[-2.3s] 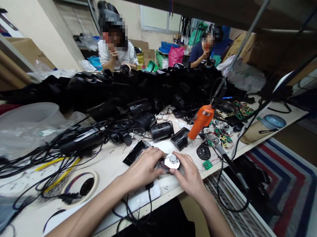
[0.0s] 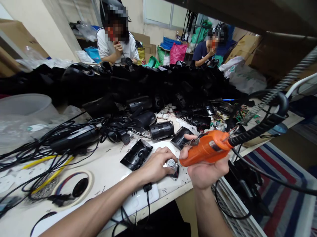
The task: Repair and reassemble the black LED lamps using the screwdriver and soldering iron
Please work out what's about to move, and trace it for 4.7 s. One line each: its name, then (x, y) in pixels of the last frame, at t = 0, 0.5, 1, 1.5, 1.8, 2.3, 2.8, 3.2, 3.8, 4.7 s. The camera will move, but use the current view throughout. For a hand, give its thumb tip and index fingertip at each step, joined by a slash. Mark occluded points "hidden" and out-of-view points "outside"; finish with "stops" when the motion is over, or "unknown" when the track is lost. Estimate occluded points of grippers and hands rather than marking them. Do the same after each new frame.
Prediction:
orange electric screwdriver: (206, 149) (202, 151) (203, 151) (203, 151) (217, 156) (190, 149) (189, 149) (181, 146) (180, 142) (206, 152)
left hand: (175, 172)/(177, 163) (175, 172)/(177, 164) (174, 172)/(176, 165) (175, 172)/(177, 165) (173, 173)/(177, 165) (172, 171)/(173, 161) (171, 171)/(173, 160) (171, 170)/(174, 158) (172, 169)/(176, 155) (174, 173)/(175, 166)
right hand: (225, 147)/(192, 138) (218, 150)/(190, 140) (220, 153)/(187, 140) (223, 154)/(192, 144) (242, 159)/(193, 144) (208, 149)/(175, 143) (202, 147)/(173, 143) (198, 146)/(167, 145) (205, 140)/(166, 141) (233, 159)/(189, 146)

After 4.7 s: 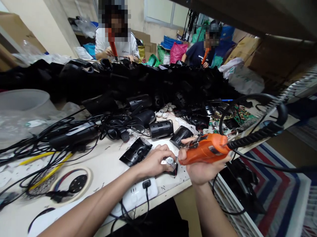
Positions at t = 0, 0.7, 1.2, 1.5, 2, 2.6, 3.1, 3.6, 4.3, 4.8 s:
orange electric screwdriver: (206, 149) (200, 147) (190, 136) (189, 141) (204, 150) (202, 150) (199, 149) (201, 150) (189, 146) (184, 145)
right hand: (231, 156)/(189, 144) (219, 147)/(185, 142) (213, 132)/(177, 138) (211, 142)/(175, 144) (229, 154)/(188, 143) (228, 157)/(185, 145) (215, 147)/(192, 140) (219, 149)/(191, 141) (202, 143)/(180, 138) (199, 144)/(178, 137)

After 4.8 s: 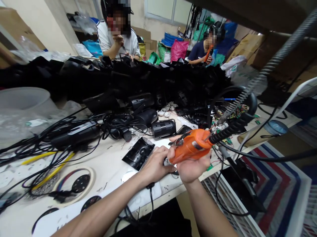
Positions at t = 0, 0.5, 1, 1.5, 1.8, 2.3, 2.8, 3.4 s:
orange electric screwdriver: (191, 146) (183, 145) (173, 150) (165, 150) (174, 142) (178, 141) (217, 159) (205, 152)
silver LED module with wired circuit board: (167, 162) (168, 163) (168, 165) (168, 169) (168, 167) stops
left hand: (173, 167)/(173, 159) (173, 166)/(172, 158) (172, 171)/(175, 157) (168, 183)/(172, 162) stops
right hand: (207, 145)/(183, 138) (204, 144)/(170, 147) (200, 147)/(162, 150) (198, 146)/(161, 154) (204, 137)/(163, 146) (204, 132)/(162, 142) (242, 154)/(187, 146) (227, 146)/(181, 149)

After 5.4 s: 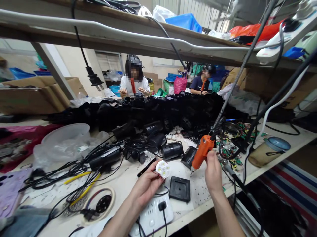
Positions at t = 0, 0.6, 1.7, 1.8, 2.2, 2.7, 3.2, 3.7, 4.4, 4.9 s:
orange electric screwdriver: (202, 152) (188, 139) (188, 139) (188, 139) (193, 139) (210, 168) (216, 187) (215, 187) (218, 192) (223, 196)
silver LED module with wired circuit board: (162, 169) (171, 171) (183, 187) stops
black perforated round disc: hidden hidden (111, 229) (111, 229) (112, 224) (137, 210) (164, 194) (169, 201) stops
left hand: (161, 176)/(161, 159) (157, 176)/(158, 163) outside/(122, 216) outside/(123, 215) (116, 236)/(120, 214) (124, 195)/(121, 184) (164, 193)/(167, 190) (168, 191)/(178, 200) (167, 189)/(175, 198) (169, 189)/(178, 199)
right hand: (211, 152)/(202, 149) (171, 178)/(175, 160) (204, 156)/(221, 144) (201, 150)/(220, 140) (192, 139)/(205, 130) (205, 175)/(208, 170) (203, 191)/(205, 188) (241, 206)/(228, 194) (232, 209)/(224, 197) (220, 210)/(214, 197)

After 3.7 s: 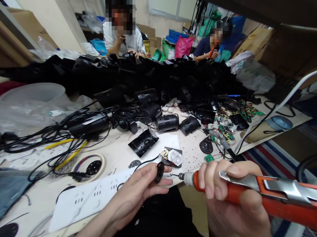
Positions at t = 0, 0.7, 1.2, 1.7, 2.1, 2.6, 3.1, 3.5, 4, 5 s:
orange electric screwdriver: hidden hidden hidden (242, 144) (259, 133) (239, 129) (224, 130) (209, 130) (207, 134) (199, 120)
black perforated round disc: (159, 172) (156, 170) (158, 171) (174, 156) stops
left hand: (158, 163)/(169, 170) (158, 161)/(166, 169) (160, 162)/(169, 170) (179, 164)/(179, 149) (180, 164)/(183, 152) (180, 166)/(181, 156) (180, 167)/(180, 156) (176, 169)/(173, 156) (177, 169)/(173, 157) (147, 144)/(145, 137)
right hand: (257, 195)/(238, 178) (248, 201)/(234, 183) (228, 200)/(219, 182) (281, 166)/(216, 128) (301, 154)/(229, 128) (272, 142)/(207, 127) (260, 137)/(202, 127) (238, 135)/(188, 130) (233, 136)/(187, 133) (215, 126)/(198, 120)

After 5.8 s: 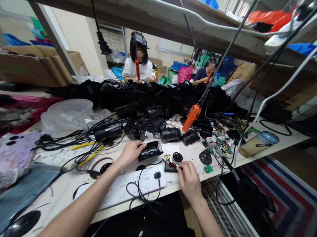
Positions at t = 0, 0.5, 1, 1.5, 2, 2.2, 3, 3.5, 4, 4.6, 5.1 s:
silver LED module with wired circuit board: (176, 159) (177, 154) (170, 139) (138, 146) (134, 159) (133, 161) (132, 163) (132, 164) (135, 161) (136, 163) (135, 164)
black perforated round disc: (177, 157) (180, 151) (169, 132) (154, 142) (137, 151) (137, 153) (135, 155) (136, 156) stops
black half-shell lamp housing: (150, 151) (123, 164) (127, 159) (129, 160) (130, 170) (129, 171) (127, 172) (128, 173) (131, 170) (132, 172) (131, 173)
left hand: (147, 144)/(145, 149) (125, 165)/(124, 161) (122, 157)/(123, 151) (120, 150)/(128, 147) (123, 156)/(137, 156) (122, 156)/(136, 158) (122, 156)/(135, 159) (124, 157)/(137, 159) (126, 155)/(138, 157) stops
right hand: (181, 167)/(177, 168) (184, 159)/(179, 161) (170, 142)/(174, 143) (143, 149)/(151, 151) (140, 158)/(144, 158) (139, 160)/(144, 160) (138, 161)/(143, 163) (137, 163)/(145, 166) (143, 157)/(142, 158) (146, 159)/(144, 160) (143, 162)/(143, 165)

